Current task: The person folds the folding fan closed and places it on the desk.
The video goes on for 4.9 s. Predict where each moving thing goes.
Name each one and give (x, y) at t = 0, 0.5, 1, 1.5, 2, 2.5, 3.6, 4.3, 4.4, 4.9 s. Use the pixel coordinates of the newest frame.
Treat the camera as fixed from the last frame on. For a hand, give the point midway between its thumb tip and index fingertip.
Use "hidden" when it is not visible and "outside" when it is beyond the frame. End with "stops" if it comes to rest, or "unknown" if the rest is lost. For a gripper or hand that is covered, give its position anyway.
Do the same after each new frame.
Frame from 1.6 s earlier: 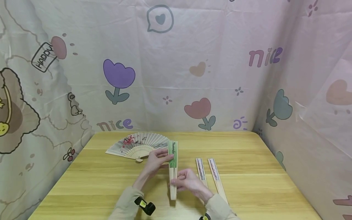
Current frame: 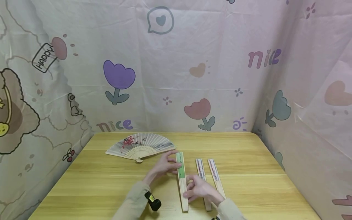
green folding fan: (182, 180) (185, 180) (187, 181) (189, 182) (190, 184) (191, 179) stops
left hand: (177, 160) (180, 163) (182, 166) (182, 167) (180, 165) (174, 160) (143, 154) (122, 155) (120, 155) (117, 156)
right hand: (179, 192) (183, 192) (184, 193) (185, 193) (185, 192) (182, 181) (169, 164) (156, 159) (154, 158) (147, 155)

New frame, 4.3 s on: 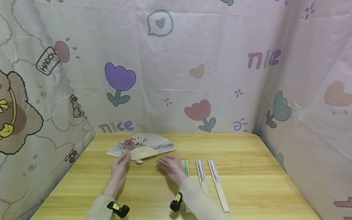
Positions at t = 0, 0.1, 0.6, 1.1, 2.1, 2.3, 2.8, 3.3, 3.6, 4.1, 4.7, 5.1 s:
white folding fan with red blossoms: (141, 147) (141, 147) (141, 147) (142, 147) (141, 140) (144, 138) (149, 137) (154, 139) (157, 141) (162, 149) (166, 158) (166, 162)
left hand: (123, 156) (121, 156) (118, 156) (118, 157) (121, 150) (123, 150) (130, 148) (134, 148) (138, 150) (147, 155) (153, 158) (158, 160)
right hand: (157, 159) (154, 159) (147, 156) (146, 155) (149, 153) (150, 153) (154, 152) (159, 156) (160, 158) (162, 166) (162, 175) (161, 179)

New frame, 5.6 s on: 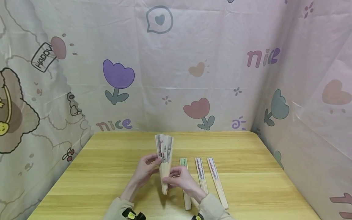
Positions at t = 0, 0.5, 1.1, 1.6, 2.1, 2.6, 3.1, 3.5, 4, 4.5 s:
white folding fan with red blossoms: (164, 162) (164, 166) (164, 170) (164, 171) (164, 172) (164, 173) (164, 173) stops
right hand: (159, 181) (158, 185) (158, 190) (160, 191) (162, 192) (163, 194) (163, 194) (162, 187) stops

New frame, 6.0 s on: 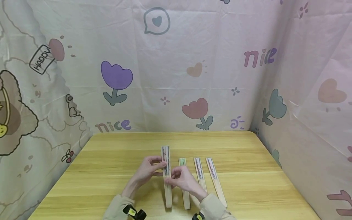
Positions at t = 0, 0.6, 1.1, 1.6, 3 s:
left hand: (163, 165) (163, 164) (162, 165) (158, 157) unknown
right hand: (163, 184) (162, 184) (162, 186) (162, 193) unknown

